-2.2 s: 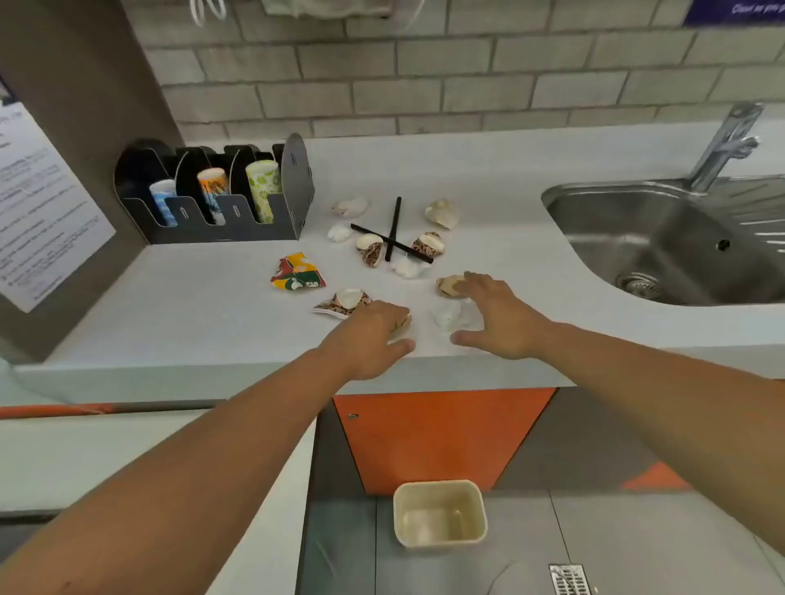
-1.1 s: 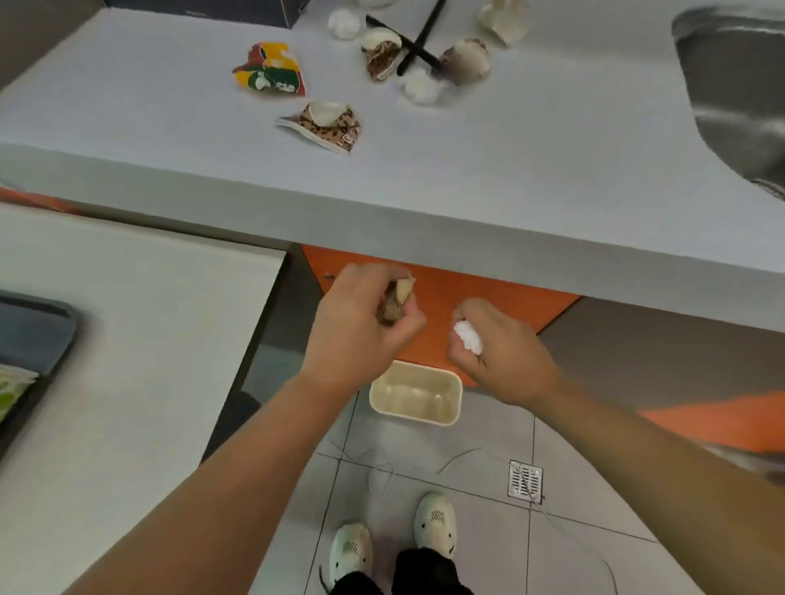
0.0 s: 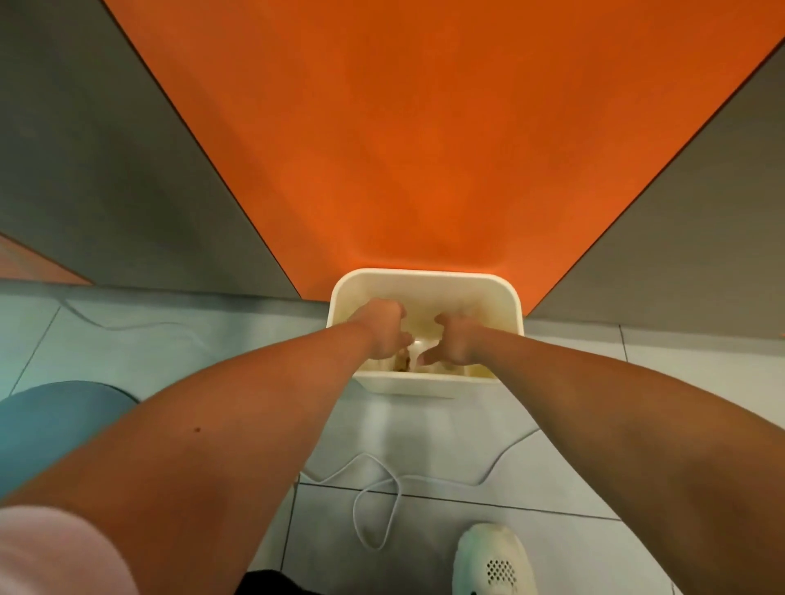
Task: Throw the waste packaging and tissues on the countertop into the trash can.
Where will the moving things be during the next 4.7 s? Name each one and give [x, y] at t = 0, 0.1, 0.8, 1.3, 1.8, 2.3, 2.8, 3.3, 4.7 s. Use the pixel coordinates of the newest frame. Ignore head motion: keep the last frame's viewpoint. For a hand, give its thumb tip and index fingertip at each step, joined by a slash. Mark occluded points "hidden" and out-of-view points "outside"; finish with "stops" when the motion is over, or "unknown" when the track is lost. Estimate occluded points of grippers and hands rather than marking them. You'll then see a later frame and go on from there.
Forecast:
left hand: [413, 336]/[400, 312] [404, 320]/[396, 299] unknown
right hand: [416, 357]/[438, 317] [428, 344]/[445, 301] unknown

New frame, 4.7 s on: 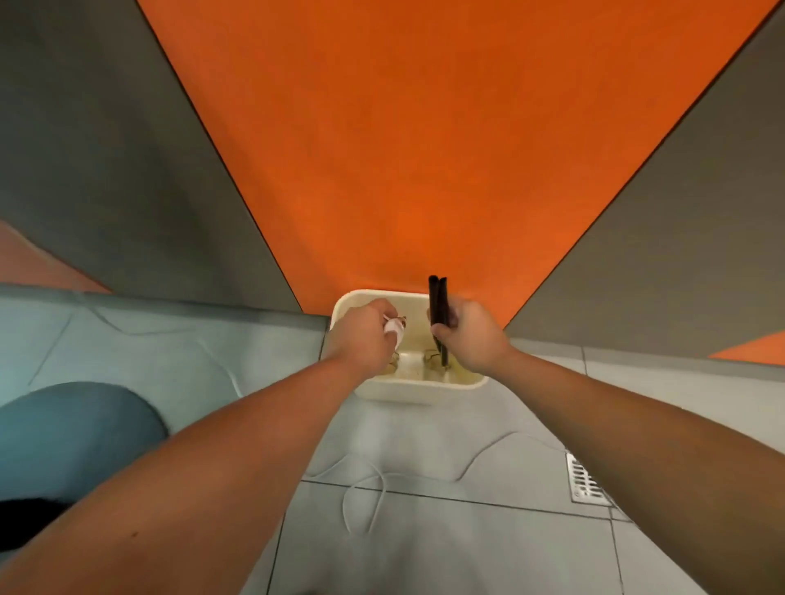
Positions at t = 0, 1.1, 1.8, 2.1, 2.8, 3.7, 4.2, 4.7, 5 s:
flattened leopard-print paper cup: [394, 329] [391, 355] [391, 355] [391, 355] [391, 355] hidden hidden hidden hidden
pair of black straws: [439, 319] [399, 372] stops
crumpled white tissue: hidden hidden hidden hidden hidden [410, 65] [403, 344] [409, 225] [409, 225]
crushed leopard-print paper cup: hidden hidden hidden hidden hidden [481, 297] [455, 331] [438, 353] [438, 353]

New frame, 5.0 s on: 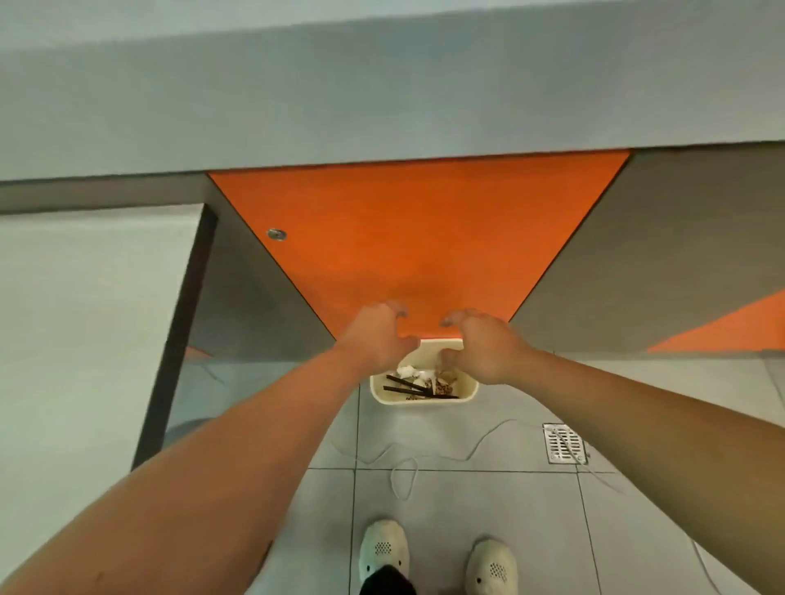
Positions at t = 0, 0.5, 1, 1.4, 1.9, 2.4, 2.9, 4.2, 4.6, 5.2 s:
crushed brown patterned paper cup: outside outside outside outside outside outside outside outside outside [395, 328]
long stained white tissue: outside outside outside outside outside outside outside outside [435, 45] [465, 340]
crushed yellow, red and green packaging: outside outside outside outside outside outside outside outside outside [415, 327]
left hand: [417, 338]/[404, 309] [355, 107]/[345, 57] outside outside outside outside outside outside outside [407, 349]/[402, 307]
right hand: [436, 354]/[439, 321] [389, 170]/[390, 114] outside outside outside outside outside outside [370, 26]/[411, 6] [451, 370]/[466, 358]

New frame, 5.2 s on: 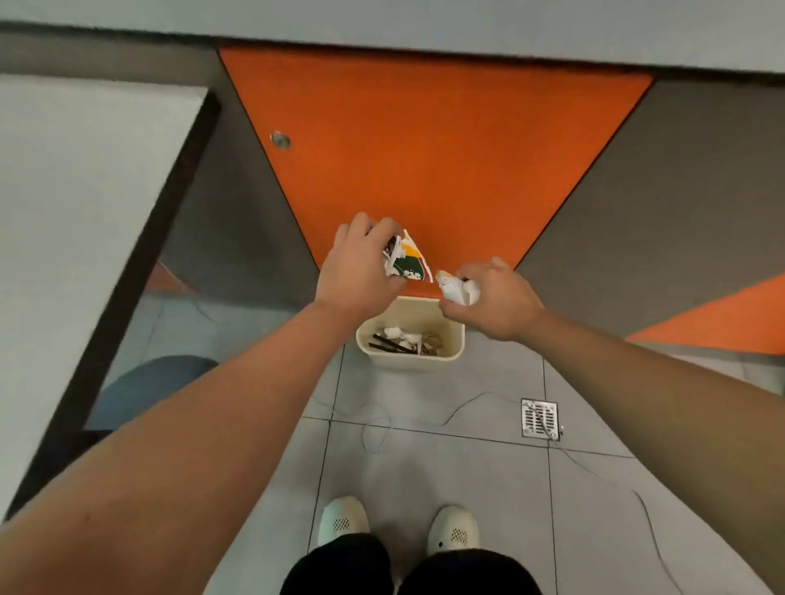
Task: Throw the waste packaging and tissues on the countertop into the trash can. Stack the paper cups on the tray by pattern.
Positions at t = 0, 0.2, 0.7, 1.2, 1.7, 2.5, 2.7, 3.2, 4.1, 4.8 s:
crushed brown patterned paper cup: [390, 253] [395, 310] [400, 334] [388, 349] [388, 349] hidden hidden hidden hidden hidden
long stained white tissue: [457, 288] [434, 321] [413, 332] [417, 348] [417, 348] [417, 348] [417, 348] [417, 348] hidden hidden
crushed yellow, red and green packaging: [410, 259] [406, 317] [403, 336] [399, 356] [399, 356] hidden hidden hidden hidden hidden
left hand: [399, 281]/[399, 239] [400, 327]/[402, 302] [405, 348]/[402, 326] [408, 339]/[402, 315] [385, 248]/[377, 200] unknown
right hand: [440, 308]/[457, 298] [419, 337]/[433, 328] [405, 347]/[418, 326] [410, 348]/[417, 320] [396, 262]/[409, 221] outside outside outside outside outside

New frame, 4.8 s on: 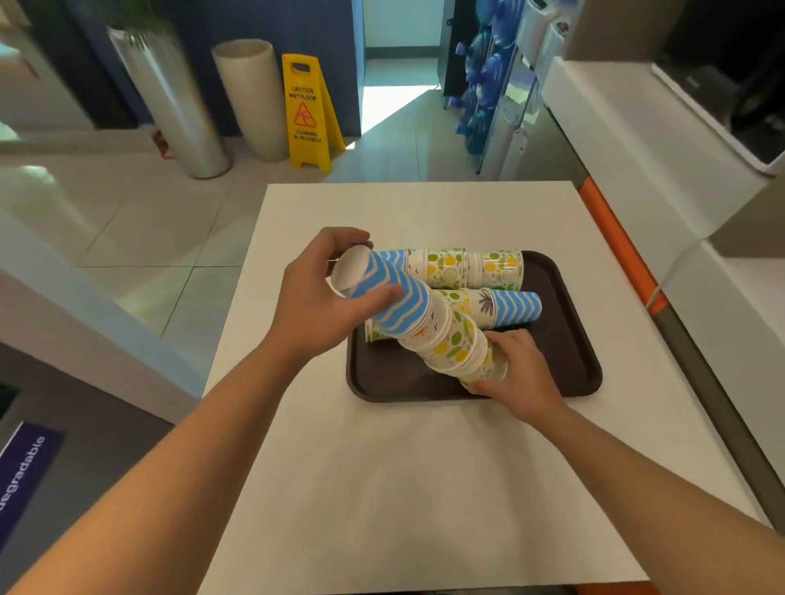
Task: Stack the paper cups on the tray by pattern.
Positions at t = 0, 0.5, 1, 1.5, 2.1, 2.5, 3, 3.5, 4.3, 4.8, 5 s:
blue zigzag paper cups: [383, 287] [426, 263] [426, 259] [444, 234] [539, 196] [557, 215] [537, 235] [527, 253] [598, 315] [568, 346] [568, 349]
orange beach-pattern paper cups: [423, 324] [422, 325] [415, 324] [419, 303] [423, 237] [424, 198] [417, 201] [416, 207] [582, 229] [556, 260] [568, 267]
orange beach-pattern paper cups: [433, 332] [420, 335] [419, 281] stops
green and yellow citrus-pattern paper cups: [466, 352] [414, 360] [411, 349] stops
left hand: [396, 289]/[367, 241] [459, 273]/[429, 210] [419, 284]/[382, 215] [450, 327]/[416, 260] [449, 289]/[416, 245] [452, 249]/[415, 202] [450, 253]/[410, 205] [449, 256]/[410, 210] [603, 278]/[562, 232] [580, 290]/[546, 256] [591, 294]/[555, 263]
right hand: [467, 392]/[481, 336] [418, 401]/[457, 329] [394, 292]/[426, 227] [409, 242]/[439, 199] [497, 187]/[538, 157] [516, 208]/[558, 183] [495, 229]/[538, 197] [485, 247]/[526, 218] [566, 315]/[599, 290] [548, 369]/[567, 327] [582, 348]/[598, 300]

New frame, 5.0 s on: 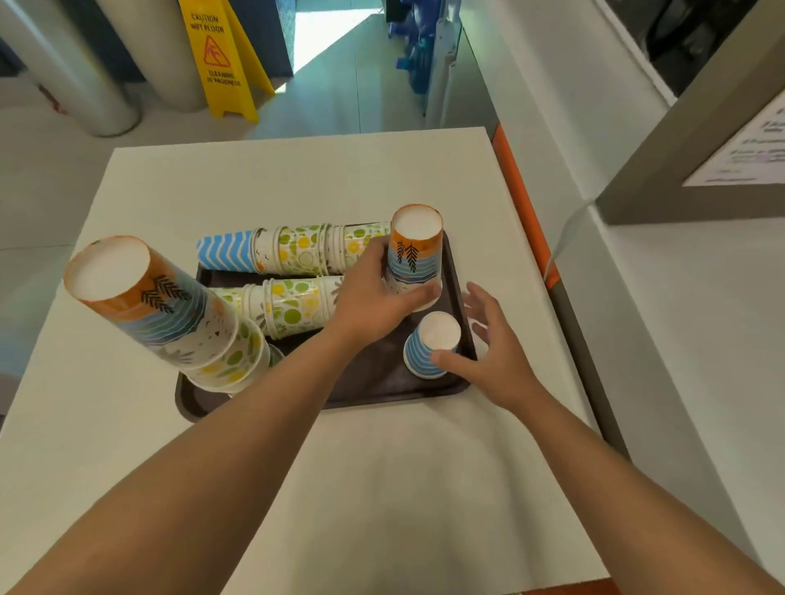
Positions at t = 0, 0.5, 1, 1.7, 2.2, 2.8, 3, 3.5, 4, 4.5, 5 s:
orange beach-pattern paper cups: [415, 252] [447, 239] [439, 267] [403, 300] stops
orange beach-pattern paper cups: [153, 304] [153, 304] [153, 304] [153, 304] [150, 298] [145, 291] [144, 282] [86, 216] [91, 182] [235, 198] [306, 244]
green and yellow citrus-pattern paper cups: [233, 361] [233, 361] [233, 361] [233, 361] [233, 361] [200, 387] [194, 382] [181, 365] [121, 379] [127, 367] [166, 334]
left hand: [440, 286]/[406, 245] [425, 293]/[398, 236] [381, 300]/[374, 267] [367, 280]/[360, 234] [177, 281]/[147, 204] [171, 318]/[144, 261] [170, 313]/[132, 245] [97, 221]/[53, 139] [103, 182]/[63, 97] [175, 371]/[167, 238] [219, 324]/[189, 277]
right hand: [427, 353]/[462, 286] [431, 245]/[457, 206] [429, 277]/[449, 240] [400, 250]/[424, 200] [245, 354]/[258, 278] [145, 391]/[202, 309] [149, 382]/[205, 304] [164, 384]/[207, 315] [93, 312]/[209, 165] [165, 258]/[246, 170] [245, 280]/[321, 210]

